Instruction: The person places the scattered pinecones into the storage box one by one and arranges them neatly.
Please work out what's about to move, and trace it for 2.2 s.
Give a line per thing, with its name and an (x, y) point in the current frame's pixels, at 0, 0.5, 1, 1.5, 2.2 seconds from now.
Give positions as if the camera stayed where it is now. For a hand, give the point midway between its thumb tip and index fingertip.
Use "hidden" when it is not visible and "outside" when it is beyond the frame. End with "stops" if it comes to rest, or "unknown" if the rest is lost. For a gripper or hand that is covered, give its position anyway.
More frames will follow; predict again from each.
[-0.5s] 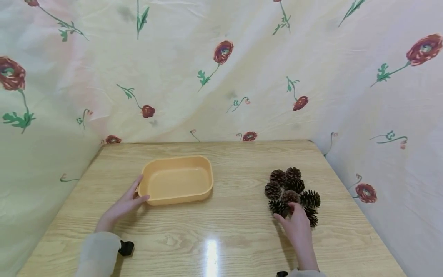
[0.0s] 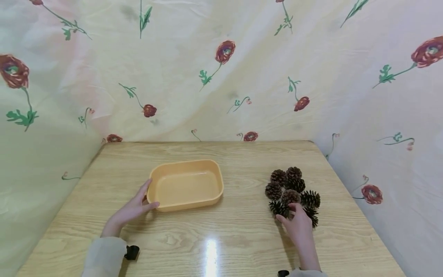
orange plastic storage box: (185, 189) (193, 198) (202, 207) (210, 209) (214, 208)
dark brown pinecone: (279, 209) (278, 206) (273, 202) (264, 201) (233, 198)
right hand: (294, 210) (293, 208) (290, 205) (281, 202) (249, 198)

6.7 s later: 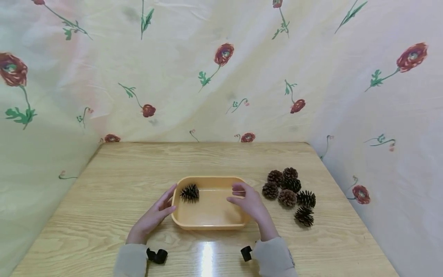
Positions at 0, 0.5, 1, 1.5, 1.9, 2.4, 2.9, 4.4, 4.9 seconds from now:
right hand: (240, 192) (249, 193) (258, 192) (272, 193) (280, 196) (292, 204) (310, 206) (317, 212) (315, 208)

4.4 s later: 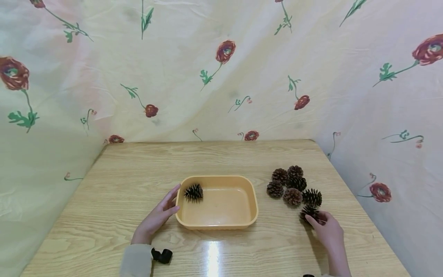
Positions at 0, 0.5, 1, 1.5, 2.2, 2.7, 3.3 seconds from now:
dark brown pinecone: (309, 215) (308, 209) (289, 202) (273, 199) (257, 193) (247, 191) (232, 191)
right hand: (324, 212) (321, 208) (301, 203) (286, 198) (270, 193) (260, 191) (245, 192)

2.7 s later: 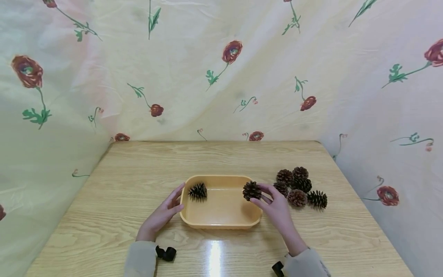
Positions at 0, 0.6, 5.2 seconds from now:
dark brown pinecone: (252, 191) (238, 191) (213, 190)
right hand: (265, 192) (250, 192) (296, 182)

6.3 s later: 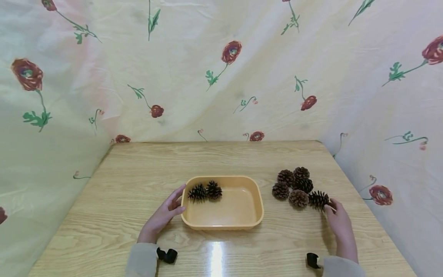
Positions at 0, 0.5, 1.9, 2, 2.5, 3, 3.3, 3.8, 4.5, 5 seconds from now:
right hand: (342, 200) (339, 201) (332, 201) (332, 201) (334, 202) (337, 203) (339, 203) (339, 200) (332, 198) (326, 198)

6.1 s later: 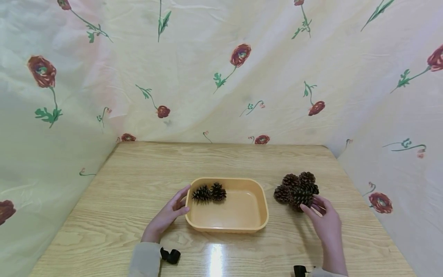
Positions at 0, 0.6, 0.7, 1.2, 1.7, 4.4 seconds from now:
dark brown pinecone: (302, 197) (288, 194) (283, 194) (268, 194) (256, 192) (233, 193)
right hand: (319, 199) (306, 196) (300, 196) (285, 195) (272, 194) (251, 194)

